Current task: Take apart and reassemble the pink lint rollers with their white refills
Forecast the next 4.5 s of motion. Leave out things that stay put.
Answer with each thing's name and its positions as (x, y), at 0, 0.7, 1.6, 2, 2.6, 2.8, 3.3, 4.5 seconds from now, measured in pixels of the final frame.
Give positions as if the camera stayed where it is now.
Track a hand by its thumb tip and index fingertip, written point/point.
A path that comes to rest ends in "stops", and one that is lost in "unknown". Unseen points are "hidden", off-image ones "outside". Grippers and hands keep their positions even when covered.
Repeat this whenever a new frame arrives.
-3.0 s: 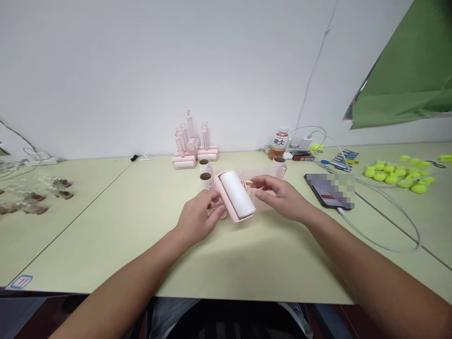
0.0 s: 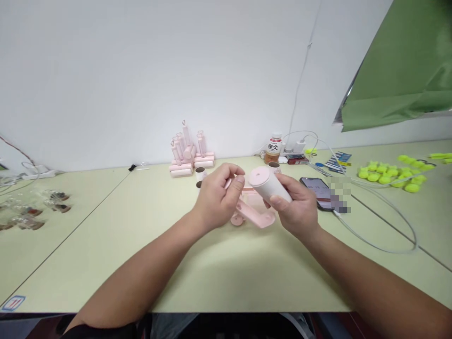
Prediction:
white lint roller refill: hidden (259, 201) (257, 196) (258, 194) (243, 181) (241, 180) (230, 171) (249, 170)
pink lint roller frame: (253, 214) (209, 224) (211, 221) (207, 234) (208, 222) (211, 219) (205, 212) (224, 222)
round pink end cap: hidden (238, 198) (233, 192) (235, 191) (228, 183) (225, 180) (216, 174) (258, 214)
round pink end cap: hidden hidden hidden hidden (278, 218) (273, 215) hidden (269, 229)
translucent pink roller handle: hidden hidden hidden (191, 218) (188, 213) (189, 213) (182, 211) (199, 221)
left hand: (242, 178)/(243, 177) (236, 202)/(243, 196) (226, 199)/(233, 188) (232, 204)/(246, 189) (225, 185)/(227, 187) (226, 183)/(224, 187) (221, 175)/(218, 179) (241, 180)/(239, 180)

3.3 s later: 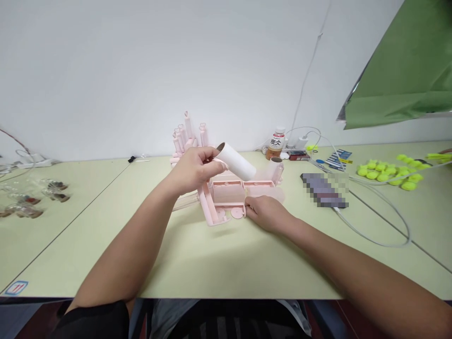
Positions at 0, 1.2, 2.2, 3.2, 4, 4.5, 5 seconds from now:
white lint roller refill: (236, 162) (254, 162) (257, 168) (294, 189) stops
pink lint roller frame: (208, 203) (227, 213) (228, 220) (225, 208) stops
round pink end cap: (221, 165) (259, 207) (262, 226) (262, 226) (262, 226) (262, 226) (261, 219)
translucent pink roller handle: (185, 202) (202, 211) (201, 215) (198, 207) stops
left hand: (226, 166)/(222, 170) (245, 172)/(242, 172) (248, 176)/(245, 182) (236, 162)/(235, 154) (234, 157)/(233, 154) stops
right hand: (247, 207)/(251, 214) (263, 206)/(263, 213) (270, 180)/(263, 169) (285, 173)/(290, 169) (247, 202)/(237, 189) (265, 214)/(263, 217) (259, 217)/(266, 218)

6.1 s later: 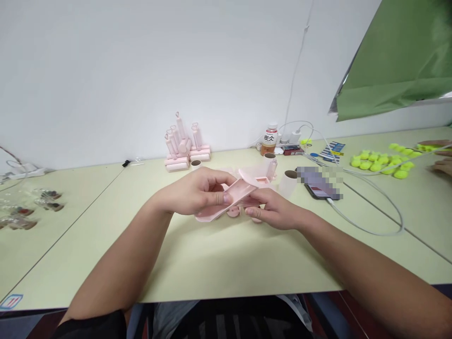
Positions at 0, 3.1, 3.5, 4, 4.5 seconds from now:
pink lint roller frame: (226, 200) (232, 203) (258, 183) (264, 208) (264, 209)
left hand: (238, 202)/(241, 202) (243, 204)/(253, 188) (253, 190)/(255, 189) (265, 208)/(266, 202) (261, 206)/(261, 204)

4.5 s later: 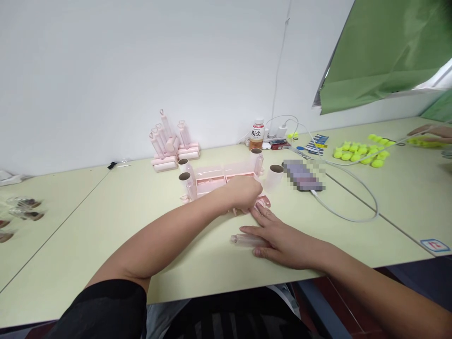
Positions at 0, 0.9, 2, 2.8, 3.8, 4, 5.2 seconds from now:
translucent pink roller handle: (248, 241) (238, 181) (277, 190) (279, 190) (254, 193) stops
left hand: (250, 202)/(250, 200) (233, 187)/(229, 183) (229, 168)/(220, 165) (216, 193)/(215, 194) (164, 164)/(178, 163) (167, 160)/(185, 161) (163, 160)/(177, 165)
right hand: (255, 254)/(240, 228) (237, 170)/(248, 187) (273, 192)/(283, 198) (276, 191)/(288, 196) (291, 148)/(271, 153) (281, 146)/(263, 151) (255, 152)/(245, 154)

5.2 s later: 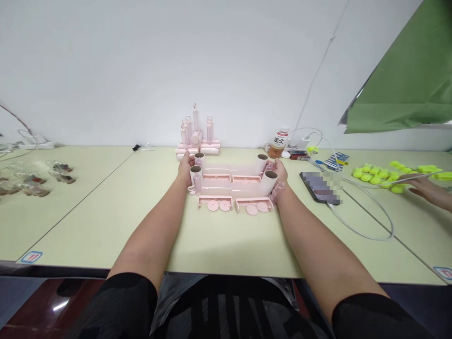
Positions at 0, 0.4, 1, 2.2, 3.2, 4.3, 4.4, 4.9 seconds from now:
white lint roller refill: (268, 185) (268, 185) (268, 185) (264, 166) (224, 188) (225, 185) (227, 184) (230, 196)
round pink end cap: (251, 209) (251, 209) (251, 209) (251, 209) (244, 210) hidden hidden (250, 199)
left hand: (187, 150)/(198, 156) (183, 153)/(187, 152) (239, 222)/(240, 184) (237, 196)/(235, 171) (235, 195)/(230, 182) (232, 190)/(228, 181) (233, 191)/(229, 182) (240, 204)/(239, 188)
right hand: (275, 158)/(264, 158) (283, 156)/(269, 158) (278, 164)/(275, 161) (282, 166)/(287, 166) (247, 211)/(250, 217) (225, 267)/(225, 276) (227, 243)/(228, 254) (250, 181)/(249, 186)

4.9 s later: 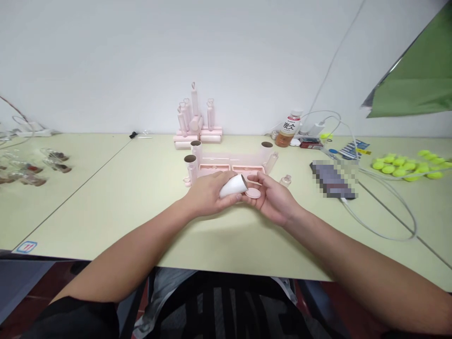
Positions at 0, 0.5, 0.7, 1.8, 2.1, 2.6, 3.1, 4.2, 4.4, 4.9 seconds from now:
white lint roller refill: (231, 187) (232, 190) (235, 192) (241, 193) (232, 182) (224, 177) (232, 174) (226, 168) stops
round pink end cap: (253, 193) (252, 187) (251, 188) (254, 187) (244, 176) (225, 163) hidden hidden hidden hidden
left hand: (241, 198)/(241, 180) (238, 200)/(238, 182) (238, 201)/(240, 182) (248, 202)/(243, 180) (239, 189)/(236, 171) (230, 179)/(222, 159) (220, 162)/(210, 174) (210, 162)/(214, 165) stops
right hand: (253, 173)/(252, 177) (262, 169)/(255, 173) (260, 172)/(249, 173) (249, 200)/(261, 162) (248, 198)/(264, 157) (262, 198)/(262, 203) (248, 211)/(247, 215) (248, 218)/(253, 220) (237, 221)/(244, 216) (241, 208)/(251, 207)

